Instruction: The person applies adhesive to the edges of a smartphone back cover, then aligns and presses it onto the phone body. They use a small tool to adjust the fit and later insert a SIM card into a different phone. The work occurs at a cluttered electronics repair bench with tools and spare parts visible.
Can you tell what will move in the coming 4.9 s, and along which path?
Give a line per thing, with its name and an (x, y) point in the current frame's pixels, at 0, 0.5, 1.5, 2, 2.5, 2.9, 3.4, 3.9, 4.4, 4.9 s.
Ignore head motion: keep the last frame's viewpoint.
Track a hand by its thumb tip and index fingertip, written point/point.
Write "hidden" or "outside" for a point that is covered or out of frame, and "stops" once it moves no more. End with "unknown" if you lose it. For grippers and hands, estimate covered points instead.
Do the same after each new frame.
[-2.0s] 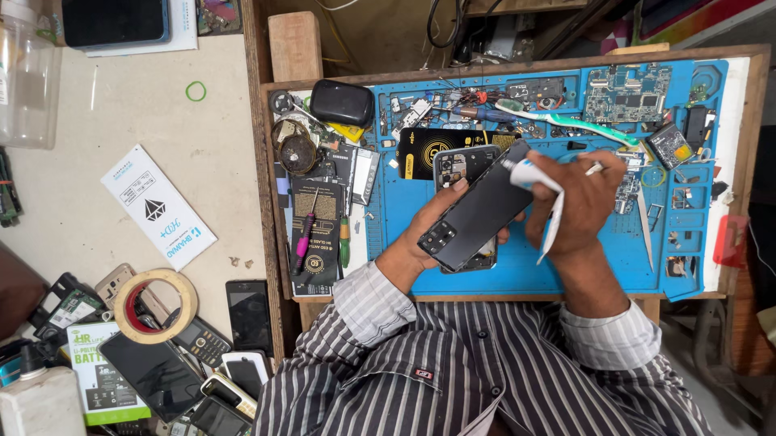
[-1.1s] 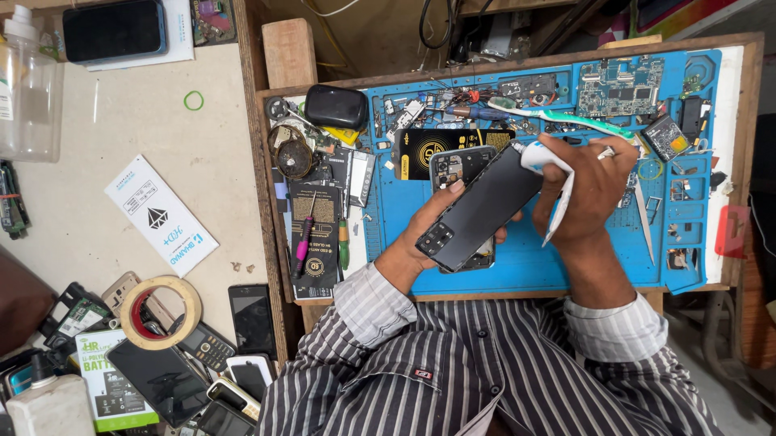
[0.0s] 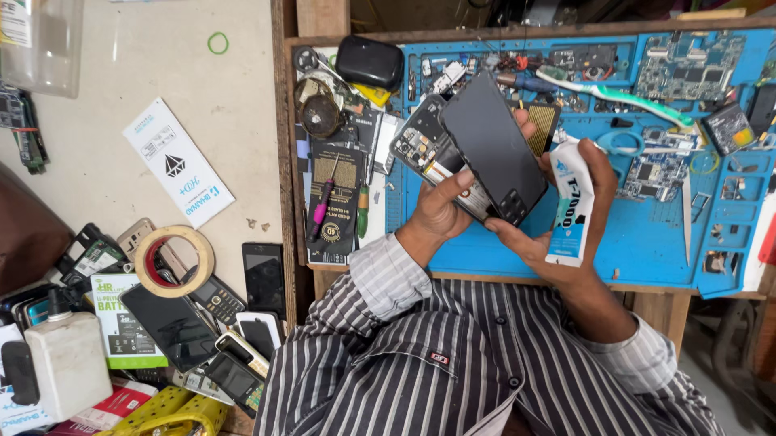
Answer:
smartphone back cover: (493, 148) (506, 177) (509, 189) (510, 190) (513, 193) (516, 193) (512, 192) (516, 192) (520, 192) (526, 196)
opened smartphone body: (446, 161) (451, 169) (469, 177) stops
white and blue T-7000 glue tube: (571, 200) (629, 223) (550, 228) (554, 224) (559, 216) (575, 206) (565, 214) (582, 200) (597, 190) (617, 191)
left hand: (475, 174)/(498, 112) (479, 204)/(501, 127) (482, 215)/(515, 149) (486, 217)/(518, 146) (491, 211)/(517, 148) (493, 214)/(514, 148) (487, 214)/(510, 147) (488, 216)/(510, 147) (491, 216)/(510, 152) (492, 220)/(517, 145)
right hand: (490, 228)/(580, 150) (574, 244)/(629, 158) (516, 208)/(509, 176) (527, 203)/(518, 171) (531, 193)/(526, 161) (550, 182)/(542, 145) (543, 188)/(536, 153) (557, 175)/(548, 140) (574, 165)/(566, 129) (601, 173)/(596, 132)

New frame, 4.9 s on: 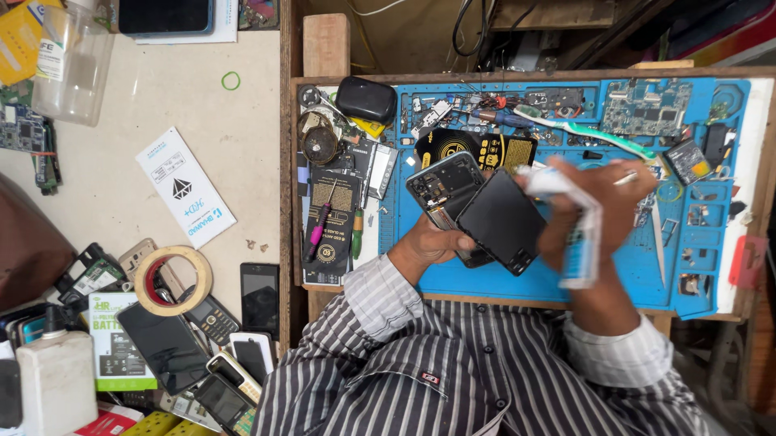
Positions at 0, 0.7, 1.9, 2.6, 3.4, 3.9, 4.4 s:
smartphone back cover: (502, 222) (543, 194) (513, 186) stops
opened smartphone body: (453, 206) (470, 211) (480, 208) stops
white and blue T-7000 glue tube: (578, 216) (655, 194) (499, 250) (497, 245) (502, 243) (523, 225) (533, 218)
left hand: (472, 244)/(493, 176) (480, 240)/(501, 166) (467, 179)/(506, 184) stops
right hand: (563, 199)/(558, 164) (684, 171)/(647, 141) (469, 237)/(473, 209) (471, 232)/(475, 207) (486, 225)/(487, 202) (506, 208)/(505, 188) (521, 202)/(521, 179)

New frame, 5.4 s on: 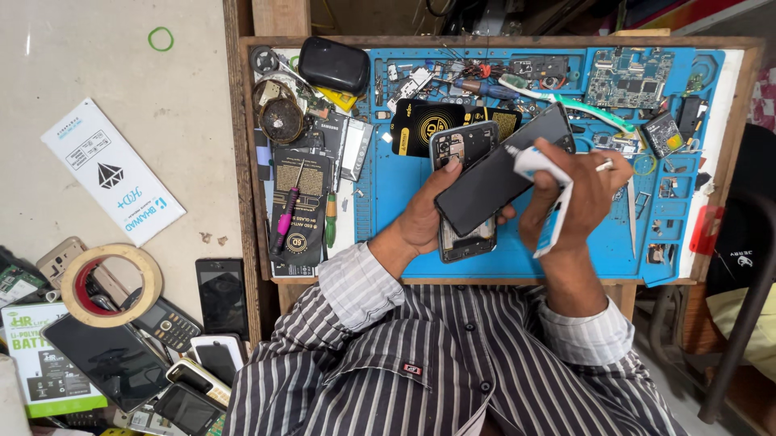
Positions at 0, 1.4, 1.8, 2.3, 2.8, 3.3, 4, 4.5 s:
smartphone back cover: (503, 171) (507, 172) (507, 173) (505, 177) (506, 177) (506, 178) (506, 164) (421, 143)
opened smartphone body: (464, 194) (466, 193) (465, 193) (467, 195) (466, 197) (466, 197) (453, 187) (399, 178)
white and blue T-7000 glue tube: (554, 191) (565, 189) (575, 184) (603, 167) (612, 167) (611, 165) (656, 156) (609, 169)
left hand: (451, 158)/(504, 169) (454, 159)/(509, 173) (455, 162)/(510, 176) (455, 162)/(509, 177) (454, 164)/(508, 176) (451, 164)/(506, 178) (454, 194)/(516, 158) (403, 211)/(442, 117)
right hand: (541, 168)/(539, 145) (560, 165)/(557, 139) (569, 159)/(567, 133) (590, 142)/(590, 119) (605, 140)/(603, 118) (607, 140)/(606, 117) (605, 183)/(626, 181) (597, 189)/(622, 167)

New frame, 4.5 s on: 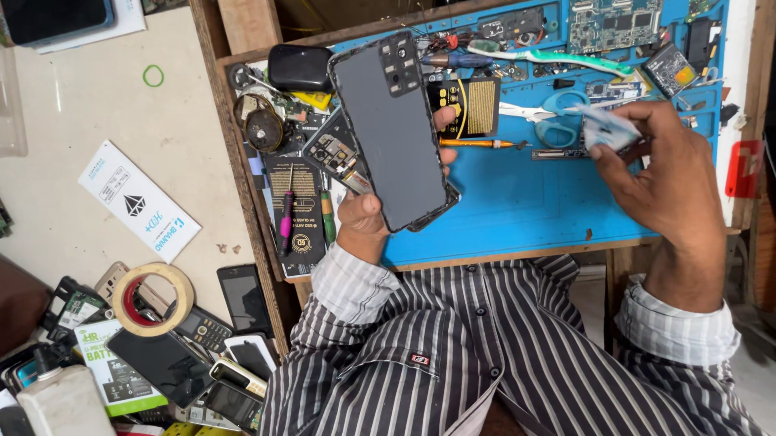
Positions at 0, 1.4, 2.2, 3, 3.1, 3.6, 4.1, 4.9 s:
smartphone back cover: (389, 131) (387, 141) (411, 138) (416, 137) (415, 138) (417, 136) (417, 134) (430, 144)
opened smartphone body: (373, 167) (392, 175) (406, 175) (415, 175) (415, 178) (416, 173) stops
white and blue T-7000 glue tube: (609, 126) (445, 146) (461, 139) (467, 139) (467, 139) (468, 137) (468, 136) (475, 139)
small black glue cap: (564, 84) (552, 99) (568, 116) (537, 145) stops
left hand: (377, 199)/(411, 101) (358, 194)/(410, 117) (379, 187)/(439, 130) (387, 188)/(427, 107) (388, 187)/(427, 107) (390, 185)/(431, 104) (389, 186)/(431, 105) (418, 202)/(459, 141)
right hand: (598, 149)/(623, 121) (548, 115)/(547, 93) (557, 121)/(564, 109) (526, 140)/(526, 129) (525, 139)/(526, 131) (527, 145)/(528, 135) (528, 147)/(531, 137) (530, 133)/(534, 134)

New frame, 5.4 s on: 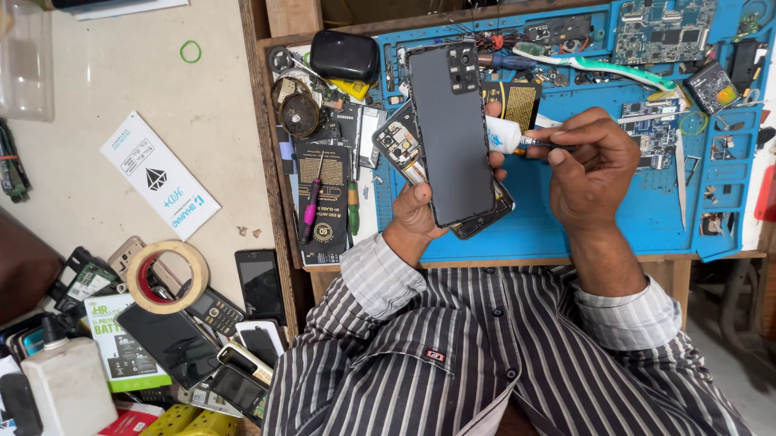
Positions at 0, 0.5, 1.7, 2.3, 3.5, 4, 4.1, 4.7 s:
smartphone back cover: (451, 133) (451, 138) (449, 141) (454, 146) (481, 160) (465, 152) (472, 149) (489, 189)
opened smartphone body: (439, 170) (441, 170) (442, 174) (437, 174) (456, 178) (430, 180) (436, 181) (447, 209)
white and blue T-7000 glue tube: (498, 134) (498, 138) (497, 141) (498, 138) (528, 157) (654, 104) (680, 100) (661, 133)
small black glue cap: (561, 147) (562, 148) (562, 150) (557, 145) hidden (712, 139) (709, 148) (697, 186)
left hand: (427, 188)/(478, 136) (427, 187)/(474, 115) (426, 192)/(465, 112) (441, 205)/(477, 135) (459, 223)/(501, 148) (461, 216)/(484, 128) (477, 217)/(492, 131) (469, 263)/(519, 163)
right hand: (553, 142)/(558, 135) (555, 141)/(557, 131) (550, 141)/(555, 135) (547, 142)/(551, 138) (536, 155)/(535, 128) (717, 142)/(747, 130) (667, 156)/(692, 136) (561, 187)/(471, 208)

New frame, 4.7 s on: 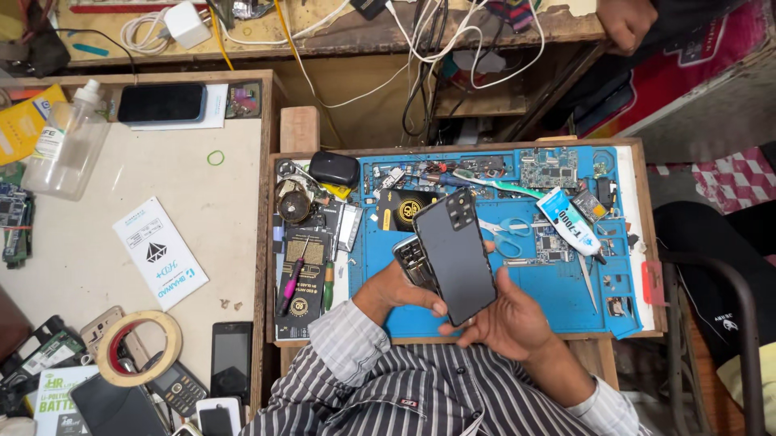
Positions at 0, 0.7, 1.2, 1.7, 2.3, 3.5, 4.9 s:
smartphone back cover: (456, 256) (501, 216) (437, 230) (431, 232) (436, 233) (426, 228) (431, 250)
opened smartphone body: (427, 269) (423, 229) (421, 232) (426, 234) (433, 235) (425, 230) (438, 238)
left hand: (444, 310)/(475, 239) (363, 209)/(439, 182) (369, 214)/(437, 186) (424, 230)/(447, 186) (431, 239)/(446, 183) (416, 235)/(444, 188) (416, 253)/(452, 221)
right hand: (505, 257)/(444, 270) (493, 280)/(508, 230) (439, 278)/(462, 239) (437, 278)/(459, 239) (441, 283)/(461, 240) (453, 301)/(482, 248) (450, 312)/(464, 264)

